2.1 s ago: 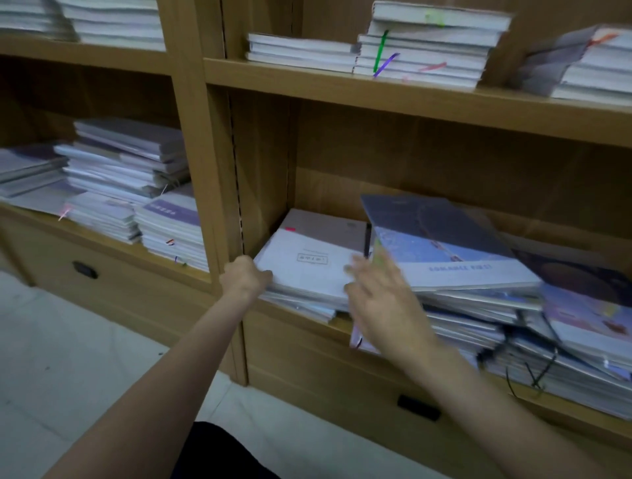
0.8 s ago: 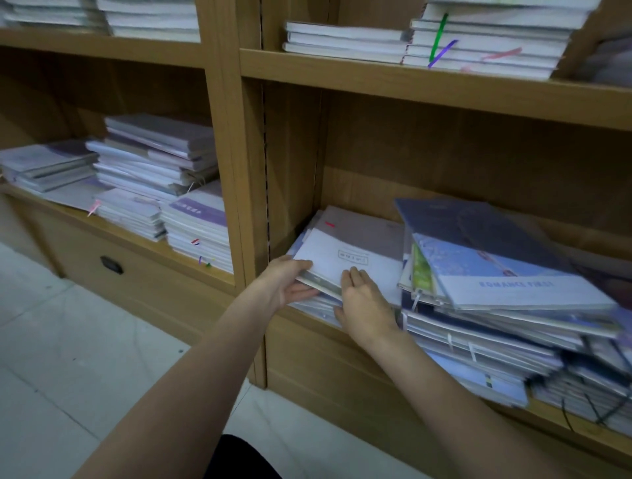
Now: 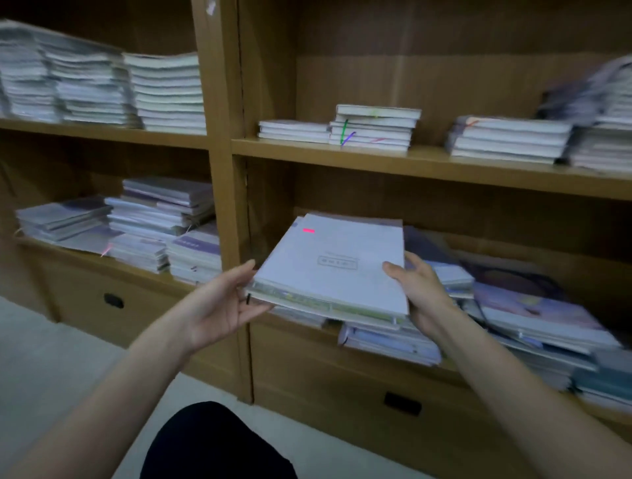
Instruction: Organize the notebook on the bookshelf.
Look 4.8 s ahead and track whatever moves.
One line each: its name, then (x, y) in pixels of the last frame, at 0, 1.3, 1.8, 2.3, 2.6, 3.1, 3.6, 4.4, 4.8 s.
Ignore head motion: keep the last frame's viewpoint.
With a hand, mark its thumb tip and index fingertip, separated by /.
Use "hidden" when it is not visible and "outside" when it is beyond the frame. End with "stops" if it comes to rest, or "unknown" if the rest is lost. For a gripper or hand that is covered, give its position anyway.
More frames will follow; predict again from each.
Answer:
white notebook bundle with red sticker: (338, 265) outside outside outside outside outside (550, 247) (509, 273) (504, 274)
hot-air balloon notebook bundle: (528, 301) (486, 297) (476, 292) stops
left hand: (260, 266)/(275, 274) (608, 373)/(610, 330) (612, 350)/(593, 316) (612, 358)/(587, 328) (598, 409)/(603, 377) (542, 325)/(538, 307) (378, 310)/(397, 279) (533, 327)/(548, 305) (521, 333)/(545, 292)
right hand: (380, 264)/(383, 250) outside outside outside outside outside (539, 255)/(543, 253) (586, 346)/(592, 363) (572, 327)/(597, 346)

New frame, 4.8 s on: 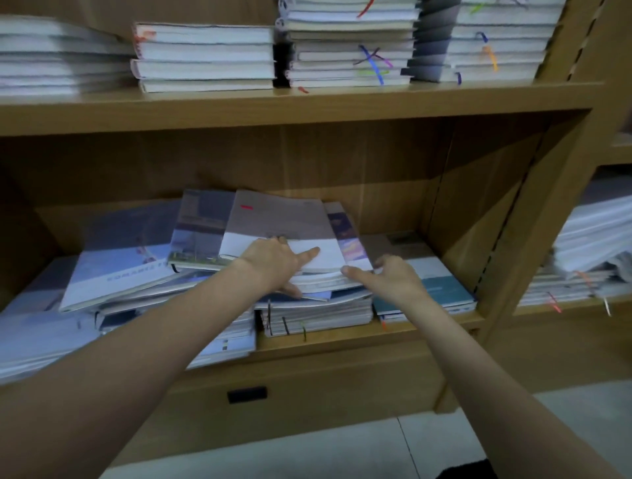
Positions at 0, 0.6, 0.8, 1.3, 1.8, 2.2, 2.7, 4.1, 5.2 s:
white notebook bundle with red sticker: (276, 233) (161, 238) (144, 242) (115, 250) stops
hot-air balloon notebook bundle: (346, 242) (346, 242) (346, 242) (289, 240) (285, 232) (285, 241) (294, 229) (279, 224) (293, 205)
navy notebook with white script: hidden hidden hidden (361, 262) (357, 252) (376, 266) (407, 237) (311, 269) hidden
grey notebook with photo collage: (200, 229) (201, 237) (201, 239) (201, 245) stops
left hand: (306, 291)/(323, 237) (204, 287)/(199, 239) (204, 293)/(183, 241) (311, 290)/(316, 243) (306, 270)/(279, 255) (317, 282)/(303, 238) (315, 239)/(297, 221) (281, 242)/(277, 214) (298, 216)/(290, 188)
right hand: (344, 269)/(369, 277) (289, 288)/(268, 257) (285, 280)/(288, 242) (361, 275)/(375, 290) (406, 213)/(397, 219) (405, 277)/(406, 263) (453, 236)/(451, 231) (345, 270)/(354, 268) (392, 204)/(386, 206)

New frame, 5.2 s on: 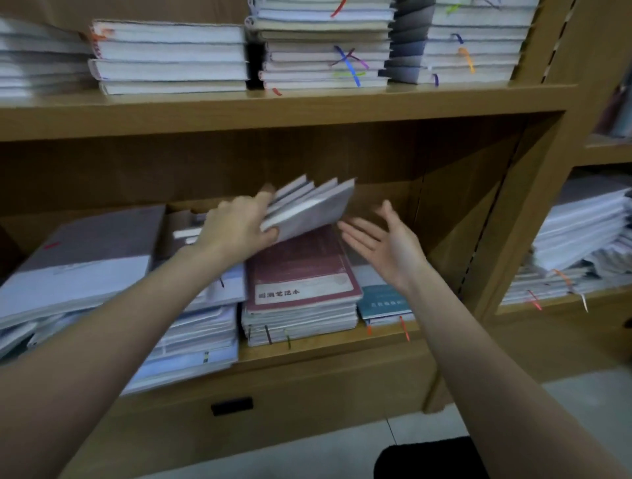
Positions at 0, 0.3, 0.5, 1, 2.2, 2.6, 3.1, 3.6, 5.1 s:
white notebook bundle with red sticker: (81, 265) (81, 265) (81, 265) (81, 265) (81, 265) (81, 265) (54, 269) (67, 266) (25, 295)
hot-air balloon notebook bundle: (272, 210) (258, 219) (256, 226) (251, 222) (244, 220) (252, 249) (262, 253) stops
maroon notebook with white label: (299, 272) (298, 273) (297, 276) (279, 269) (283, 262) (311, 295) hidden hidden hidden
grey notebook with photo collage: (178, 252) (178, 252) (178, 252) (178, 252) (178, 252) (178, 252) (178, 252) (173, 251) (268, 243)
left hand: (278, 221)/(268, 192) (264, 234)/(259, 199) (262, 239)/(259, 206) (257, 237)/(255, 203) (250, 229)/(248, 191) (256, 298)/(272, 269) (140, 310)/(116, 249) (100, 311)/(72, 257) (128, 320)/(131, 273)
right hand: (373, 207)/(368, 208) (345, 286)/(348, 287) (344, 280)/(350, 280) (323, 246)/(340, 223) (313, 275)/(317, 248) (355, 272)/(363, 246) (277, 265)/(275, 264) (150, 260)/(186, 247) (309, 246)/(305, 248)

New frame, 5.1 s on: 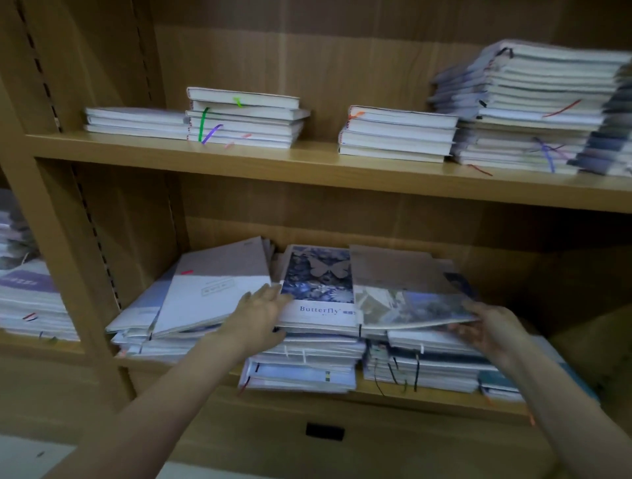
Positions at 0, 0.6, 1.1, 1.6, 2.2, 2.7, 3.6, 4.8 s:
white notebook bundle with red sticker: (217, 284) (206, 287) (206, 287) (206, 287) (206, 287) (207, 285) (190, 282) (205, 286)
grey notebook with photo collage: (407, 288) (434, 285) (424, 299) (414, 321) hidden hidden hidden hidden
blue butterfly notebook: (319, 286) (320, 289) (312, 284) (344, 270) (421, 291) (436, 290) stops
left hand: (287, 326)/(292, 286) (311, 321)/(310, 287) (289, 353)/(287, 327) (302, 311)/(295, 289) (319, 328)/(307, 290) (188, 365)/(154, 325) (93, 322)/(111, 309) (103, 339)/(133, 351)
right hand: (457, 302)/(450, 302) (494, 302)/(488, 294) (478, 310)/(493, 296) (390, 277)/(383, 263) (450, 302)/(467, 281) (228, 333)/(244, 270) (188, 315)/(217, 288) (194, 331)/(187, 289)

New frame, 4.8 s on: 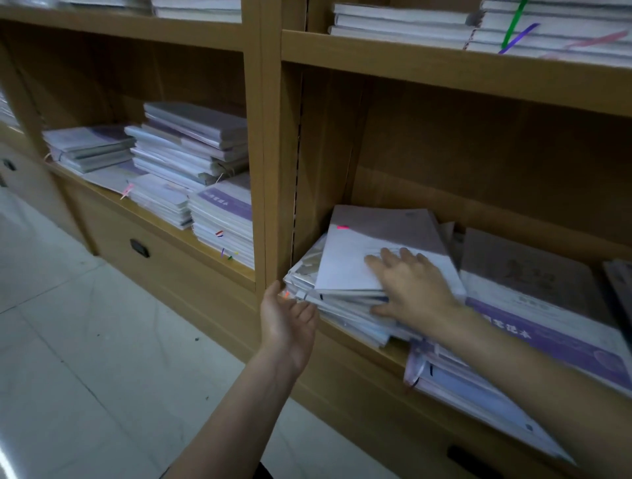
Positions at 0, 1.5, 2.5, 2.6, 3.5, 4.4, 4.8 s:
white notebook bundle with red sticker: (383, 252) (378, 250) (366, 240) stops
white notebook with purple band: (538, 306) (538, 306) (538, 306) (534, 296) (558, 271) outside outside
navy and white notebook with script: hidden hidden hidden hidden (452, 289) (433, 279) (422, 237)
left hand: (285, 280)/(299, 297) (284, 273)/(290, 274) (318, 270)/(312, 248) (358, 283)/(355, 256) (454, 282)/(451, 280) (405, 295)/(413, 278) (380, 275)/(381, 248)
right hand: (368, 301)/(366, 251) (379, 300)/(397, 252) (429, 297)/(442, 254) (461, 333)/(467, 280) (607, 305)/(579, 269) outside (565, 337)/(534, 312)

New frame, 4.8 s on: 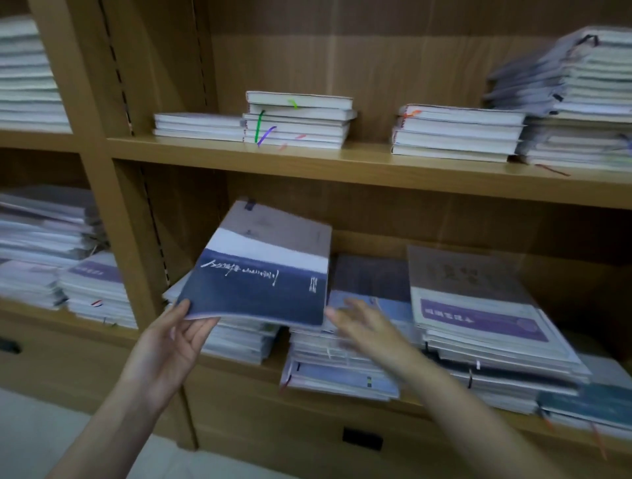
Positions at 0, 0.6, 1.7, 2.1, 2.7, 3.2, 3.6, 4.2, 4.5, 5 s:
navy and white notebook with script: (262, 265) (471, 290) (420, 286) stops
light blue Romance First notebook: (370, 291) (372, 299) (492, 241) (496, 285) (492, 288) stops
indigo notebook with gold lettering: hidden (323, 274) (323, 274) (354, 298) (347, 287) (350, 299) (348, 286) (348, 276) (352, 283) (350, 282)
left hand: (197, 299)/(208, 280) (342, 281)/(342, 288) (444, 254)/(447, 262) (304, 324)/(311, 314) (297, 291)/(303, 292) (284, 320)/(291, 326) (283, 313)/(292, 312) (312, 282)/(316, 277) (305, 299)/(314, 284) (299, 312)/(302, 314)
right hand: (323, 307)/(329, 298) (532, 315)/(529, 312) (547, 282)/(541, 273) (553, 316)/(541, 304) (333, 339)/(354, 298) (331, 337)/(343, 304) (333, 306)/(339, 285) (341, 282)/(349, 268) (333, 323)/(344, 278) (347, 308)/(343, 274)

